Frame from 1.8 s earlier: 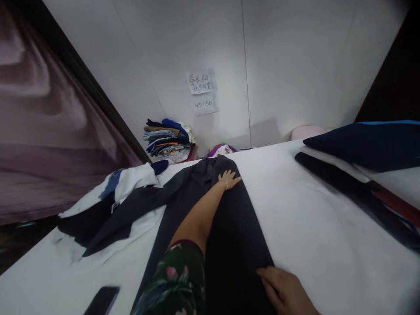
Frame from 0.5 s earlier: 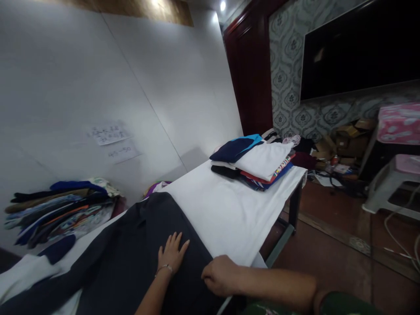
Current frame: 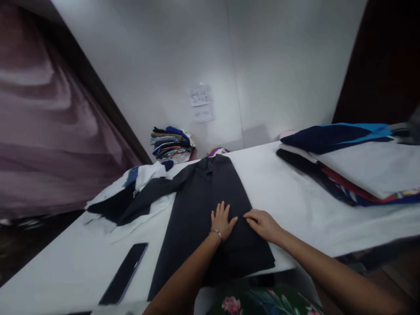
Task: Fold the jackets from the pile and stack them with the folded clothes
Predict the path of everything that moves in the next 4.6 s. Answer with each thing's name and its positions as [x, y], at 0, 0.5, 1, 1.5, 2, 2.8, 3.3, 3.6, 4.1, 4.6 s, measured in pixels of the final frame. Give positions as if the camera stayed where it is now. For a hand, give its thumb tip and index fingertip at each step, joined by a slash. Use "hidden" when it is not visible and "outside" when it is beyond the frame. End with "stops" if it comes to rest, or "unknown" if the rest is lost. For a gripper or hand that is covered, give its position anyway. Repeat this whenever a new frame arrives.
dark gray jacket: [207, 210] [207, 215] [214, 209] [209, 207] [199, 209] [214, 215] [205, 216] [203, 218] [204, 215] [214, 211]
left hand: [235, 216]/[229, 205] [239, 220]/[231, 208] [219, 208]/[216, 200] [133, 213]/[130, 210] [162, 176]/[164, 177] [203, 216]/[204, 219] [176, 208]/[179, 209] [190, 203]/[195, 206] [172, 242]/[165, 238] [195, 232]/[193, 218]
right hand: [249, 219]/[241, 218] [219, 173]/[221, 163] [223, 184]/[227, 178] [222, 185]/[226, 178] [222, 184]/[225, 178] [220, 206]/[222, 199] [207, 220]/[207, 205] [199, 217]/[195, 207] [196, 151]/[197, 150] unknown

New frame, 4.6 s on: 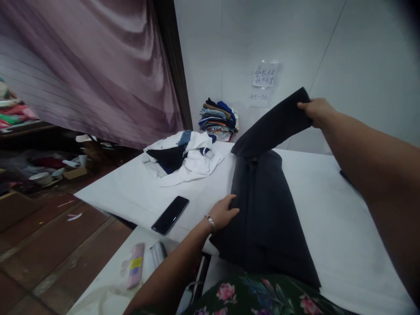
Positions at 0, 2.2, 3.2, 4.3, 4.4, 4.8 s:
dark gray jacket: [262, 201] [268, 191] [265, 192] [265, 193] stops
left hand: [239, 211]/[238, 197] [258, 145]/[257, 145] [256, 154]/[249, 147] [266, 166]/[262, 163] [269, 172]/[265, 166] [270, 178]/[266, 170]

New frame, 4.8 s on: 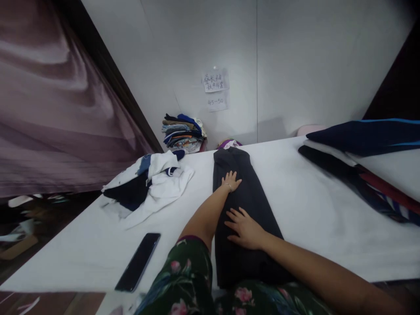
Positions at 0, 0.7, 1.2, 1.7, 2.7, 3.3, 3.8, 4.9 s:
dark gray jacket: [239, 199] [241, 200] [240, 199] [218, 225] [242, 216] stops
left hand: [241, 180]/[237, 172] [226, 225]/[213, 212] [234, 229]/[229, 218] [185, 249]/[189, 236] [192, 203]/[199, 198] [249, 202]/[248, 189] [266, 210]/[271, 208] unknown
right hand: [229, 239]/[224, 223] [260, 218]/[256, 204] [254, 190]/[260, 184] [239, 221]/[238, 216] [316, 219]/[322, 216] [332, 201]/[327, 185] [320, 198]/[315, 201] [288, 189]/[294, 181]

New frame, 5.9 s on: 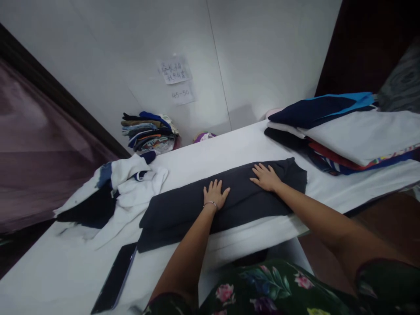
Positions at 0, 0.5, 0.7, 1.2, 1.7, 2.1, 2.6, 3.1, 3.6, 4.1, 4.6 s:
dark gray jacket: [223, 199] [237, 198] [237, 196] [233, 199] [234, 199] [229, 198] [227, 202] [223, 201] [220, 203] [217, 200] [218, 199]
right hand: [250, 177]/[250, 168] [254, 180]/[254, 171] [256, 180]/[255, 172] [256, 184]/[253, 175] [254, 185]/[251, 176] [252, 184]/[250, 175] [251, 173]/[254, 164] [255, 171]/[257, 164] [283, 187]/[278, 182] [293, 204]/[285, 194] [293, 198]/[282, 190]

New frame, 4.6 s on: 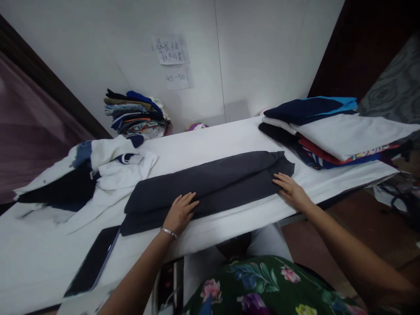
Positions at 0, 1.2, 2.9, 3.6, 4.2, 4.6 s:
dark gray jacket: [210, 186] [220, 187] [227, 186] [223, 186] [219, 188] [213, 190]
left hand: [191, 209]/[199, 201] [196, 200]/[191, 188] [149, 189]/[139, 195] [149, 189]/[135, 192] [177, 184]/[171, 180] [176, 185]/[170, 180]
right hand: [280, 187]/[271, 180] [243, 184]/[242, 171] unknown

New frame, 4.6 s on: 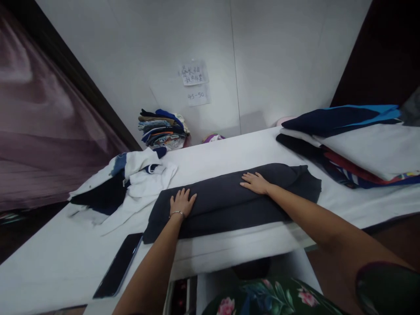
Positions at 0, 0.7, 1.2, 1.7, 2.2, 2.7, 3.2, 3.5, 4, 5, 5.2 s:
dark gray jacket: [230, 203] [225, 202] [225, 201] [225, 201] [223, 202] [225, 202] [228, 202] [231, 201] [236, 201] [243, 199] [243, 197]
left hand: [194, 196]/[189, 190] [193, 195]/[192, 190] [192, 196]/[192, 190] [193, 195]/[191, 190] [192, 196]/[191, 190] [194, 195]/[191, 189] [193, 196]/[190, 190] [202, 190]/[196, 186] [219, 193]/[213, 186] [169, 205]/[160, 207] [168, 204]/[158, 204]
right hand: [241, 184]/[241, 179] [281, 171]/[280, 165] [307, 174]/[311, 171] [298, 167]/[298, 161] [274, 180]/[274, 171] [274, 176]/[277, 168] unknown

